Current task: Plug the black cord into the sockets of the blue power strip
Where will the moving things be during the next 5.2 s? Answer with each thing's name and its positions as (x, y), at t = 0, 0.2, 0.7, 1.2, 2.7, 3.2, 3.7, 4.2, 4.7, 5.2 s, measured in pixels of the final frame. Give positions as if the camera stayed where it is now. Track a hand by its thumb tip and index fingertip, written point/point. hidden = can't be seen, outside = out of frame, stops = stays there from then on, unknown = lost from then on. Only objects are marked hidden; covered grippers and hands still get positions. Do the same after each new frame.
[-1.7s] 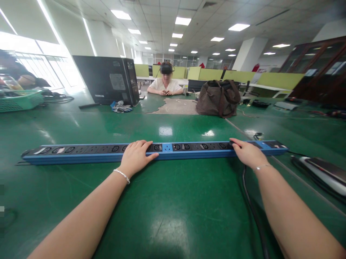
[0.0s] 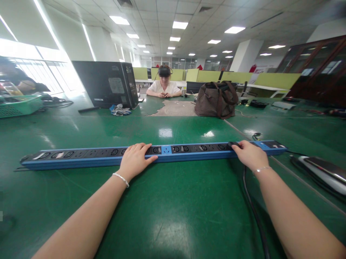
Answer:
black power cord with plug: (234, 145) (234, 145) (238, 142) (252, 136) (262, 143) (260, 143) (259, 142) (257, 144) stops
right hand: (232, 145)/(237, 147) (233, 145)/(238, 147) (239, 143)/(242, 144) (254, 138)/(256, 139) (263, 144)/(267, 145) unknown

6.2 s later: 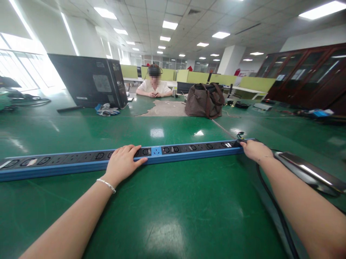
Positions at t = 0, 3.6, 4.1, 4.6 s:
black power cord with plug: (242, 142) (256, 139) (274, 132) hidden
right hand: (242, 142)/(246, 147) (259, 140)/(260, 139) (279, 136)/(276, 136) unknown

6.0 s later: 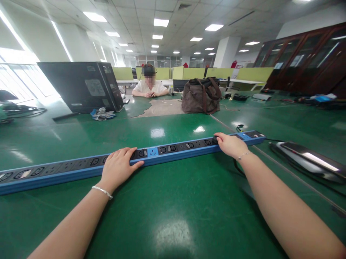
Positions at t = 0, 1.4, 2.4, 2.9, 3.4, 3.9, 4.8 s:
black power cord with plug: (216, 137) (216, 138) (220, 135) (207, 138) (188, 142) (183, 142) (184, 141)
left hand: (142, 161)/(136, 149) (142, 161)/(136, 149) (142, 161)/(136, 149) (155, 159)/(146, 147) (158, 157)/(147, 147) stops
right hand: (218, 139)/(215, 136) (217, 140)/(216, 136) (221, 137)/(225, 135) (210, 139)/(208, 133) (191, 141)/(188, 139) (183, 143)/(184, 141) (184, 141)/(184, 140)

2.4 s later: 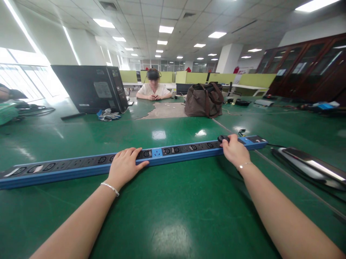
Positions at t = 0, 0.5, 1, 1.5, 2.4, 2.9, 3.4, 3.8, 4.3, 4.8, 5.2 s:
black power cord with plug: (223, 139) (210, 141) (192, 144) (186, 144) stops
left hand: (147, 161)/(141, 149) (159, 159)/(150, 148) (162, 158)/(152, 148) stops
right hand: (224, 140)/(228, 139) (213, 142)/(211, 137) (194, 144)/(191, 141) (187, 145)/(187, 143) (188, 144)/(188, 142) (188, 144)/(188, 143) (185, 146)/(186, 144) stops

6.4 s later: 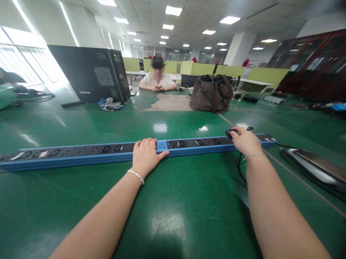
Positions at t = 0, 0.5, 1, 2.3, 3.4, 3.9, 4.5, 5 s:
black power cord with plug: (230, 133) (228, 137) (228, 137) (227, 139) (227, 139) (238, 131) (222, 130) (195, 140)
right hand: (231, 133)/(230, 131) (229, 136)/(229, 134) (229, 136)/(228, 135) (228, 139)/(225, 136) (228, 139)/(225, 136) (241, 132)/(237, 129) (224, 130)/(220, 127) (198, 139)/(195, 137)

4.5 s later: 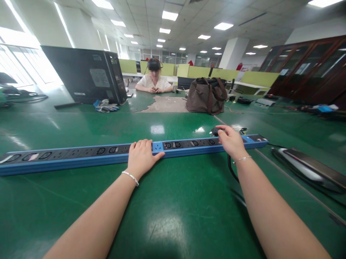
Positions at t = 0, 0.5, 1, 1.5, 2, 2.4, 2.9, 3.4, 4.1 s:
black power cord with plug: (216, 131) (190, 141) (189, 140) (188, 140) (186, 141) (187, 141) stops
right hand: (218, 131)/(215, 128) (193, 140)/(190, 138) (190, 140)/(190, 138) (189, 140)/(190, 138) (185, 142)/(187, 140) stops

